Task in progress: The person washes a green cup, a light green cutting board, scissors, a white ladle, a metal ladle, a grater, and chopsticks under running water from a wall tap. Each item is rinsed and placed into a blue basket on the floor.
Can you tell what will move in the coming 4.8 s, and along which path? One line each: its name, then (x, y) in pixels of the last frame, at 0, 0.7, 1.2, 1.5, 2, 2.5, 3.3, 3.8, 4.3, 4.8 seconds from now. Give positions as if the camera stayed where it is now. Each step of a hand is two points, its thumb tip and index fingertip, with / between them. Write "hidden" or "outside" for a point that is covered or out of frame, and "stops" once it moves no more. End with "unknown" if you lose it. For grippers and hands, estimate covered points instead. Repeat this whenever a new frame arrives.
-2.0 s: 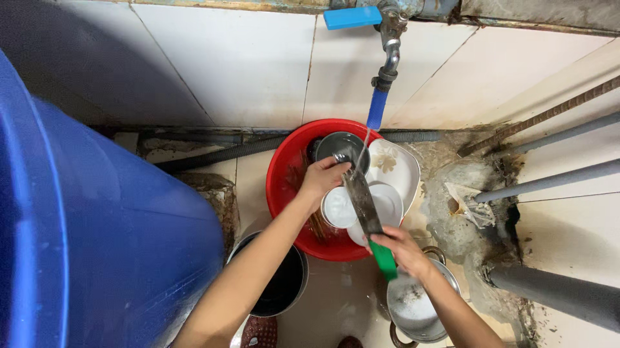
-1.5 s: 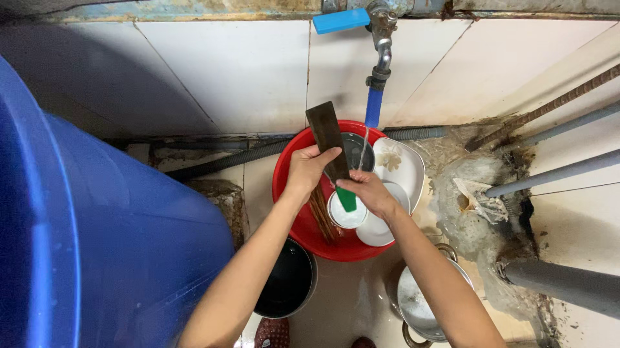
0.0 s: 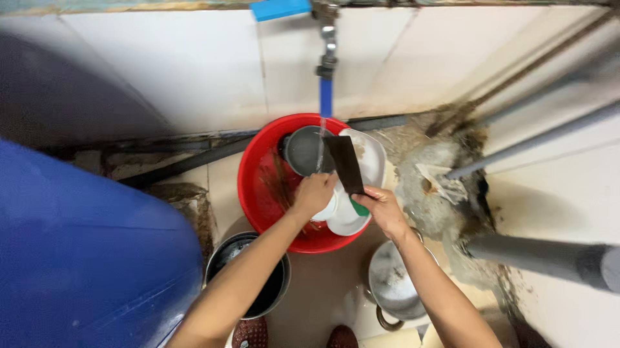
cleaver knife with green handle: (349, 174) outside outside outside outside hidden hidden hidden hidden hidden
bunch of wooden chopsticks: (285, 193) (285, 193) (285, 193) (285, 193) (285, 193) (285, 193) (285, 193) (302, 194) (333, 193) (332, 195)
left hand: (336, 180)/(332, 180) outside outside outside outside outside (313, 180)/(309, 179) (309, 181)/(290, 180) (345, 194)/(340, 192) (341, 178)/(340, 176)
right hand: (355, 198)/(350, 190) outside outside outside outside outside (334, 207)/(326, 199) (330, 184)/(323, 182) (348, 149)/(334, 147) (360, 148)/(340, 144)

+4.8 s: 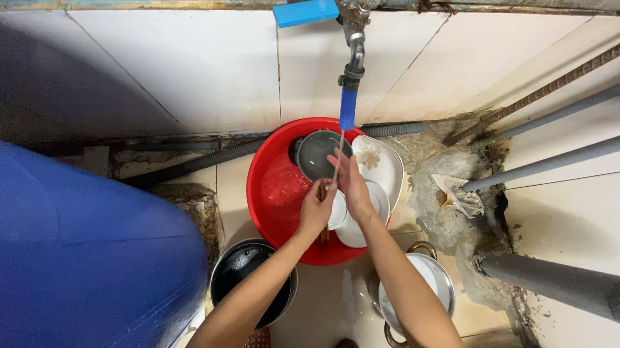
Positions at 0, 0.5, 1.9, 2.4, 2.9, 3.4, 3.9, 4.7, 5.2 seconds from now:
bunch of wooden chopsticks: (324, 205) (336, 203) (338, 198) (339, 201) (325, 198) (339, 202) (338, 200) (334, 201) (324, 199)
left hand: (334, 187)/(334, 184) (324, 165)/(339, 153) (328, 162)/(336, 155) (329, 161)/(337, 155) (320, 158)/(331, 156) (324, 165)/(338, 164) (328, 164)/(341, 168) (325, 169)/(335, 171) (317, 167)/(329, 157)
right hand: (355, 157)/(336, 150) (351, 158)/(336, 149) (345, 151)/(336, 145) (349, 155)/(331, 154) (336, 158)/(330, 158) (343, 154)/(329, 157) (346, 156)/(327, 157) (343, 163)/(335, 157) (339, 166)/(332, 153)

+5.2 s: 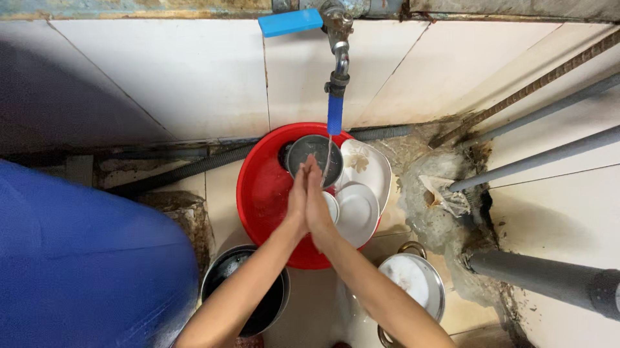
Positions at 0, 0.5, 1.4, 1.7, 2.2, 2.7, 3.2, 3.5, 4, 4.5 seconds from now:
bunch of wooden chopsticks: (309, 203) (331, 208) (332, 200) (327, 210) (333, 193) (330, 208) (328, 203) (323, 179) (320, 184) (309, 170)
left hand: (301, 171)/(314, 161) (318, 171)/(332, 165) (337, 187)/(341, 175) (332, 182)/(338, 179) (344, 166)/(351, 167) (336, 140)/(337, 168) (350, 154)/(337, 171) (337, 155)/(324, 152) (322, 149)/(329, 146) (319, 163)/(325, 153)
right hand: (323, 169)/(317, 157) (338, 156)/(318, 151) (333, 155)/(325, 148) (313, 170)/(306, 170) (323, 208)/(327, 185) (318, 213)/(318, 210) (313, 201)/(317, 207) (315, 200)/(319, 191) (316, 196)/(311, 198) (338, 185)/(313, 195)

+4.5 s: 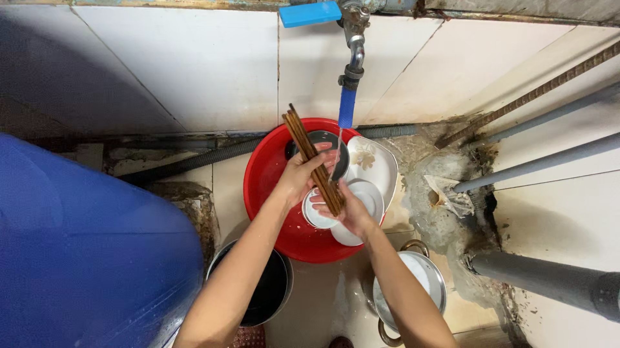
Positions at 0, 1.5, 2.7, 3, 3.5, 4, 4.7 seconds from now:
bunch of wooden chopsticks: (314, 161) (367, 205) outside outside outside hidden hidden
left hand: (324, 155)/(330, 146) (362, 208)/(366, 185) outside outside outside (347, 216)/(348, 209) (313, 186)/(316, 182)
right hand: (342, 178)/(317, 188) (350, 215)/(353, 202) outside outside outside (367, 225)/(358, 221) (320, 210)/(317, 211)

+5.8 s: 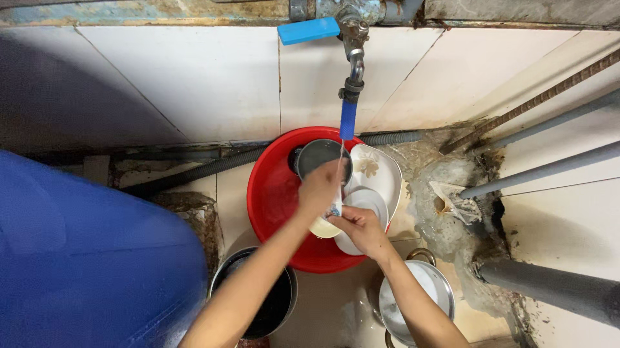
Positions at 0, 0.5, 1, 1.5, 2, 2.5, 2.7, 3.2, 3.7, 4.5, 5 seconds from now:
small white bowl with blue pattern: (332, 198) (331, 191) (331, 194) (334, 174) (342, 186) (347, 186) (348, 185) (337, 181) (329, 193) (328, 192) (324, 194)
left hand: (337, 168)/(339, 163) (330, 167)/(338, 162) (327, 162)/(343, 169) (328, 174)/(312, 159) (329, 169)/(331, 156) (334, 168)/(340, 156) (332, 180)/(339, 158) (335, 185)/(324, 166) (318, 180)/(321, 174) (322, 185)/(322, 177) (312, 184)/(317, 174)
right hand: (337, 219)/(331, 214) (334, 220)/(329, 212) (333, 221)/(327, 214) (347, 178)/(345, 181) (350, 190)/(348, 192) (371, 186)/(361, 183) (372, 179)/(364, 178) (325, 211)/(323, 206) (321, 230)/(312, 208) (329, 230)/(314, 211) (330, 226)/(320, 212)

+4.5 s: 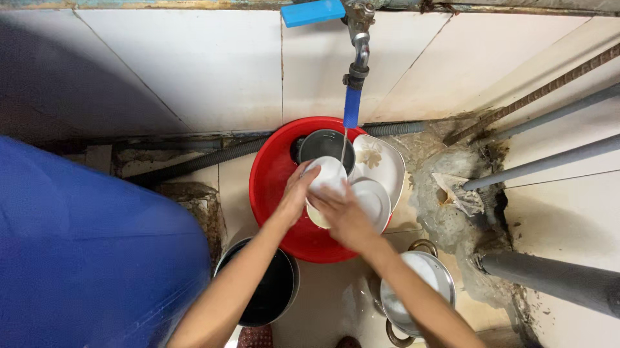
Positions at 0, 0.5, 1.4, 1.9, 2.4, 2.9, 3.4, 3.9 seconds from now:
right hand: (327, 216)/(312, 197) (328, 212)/(318, 198) (342, 208)/(325, 189) (347, 206)/(329, 188) (348, 203)/(337, 183) (345, 198)/(334, 175) stops

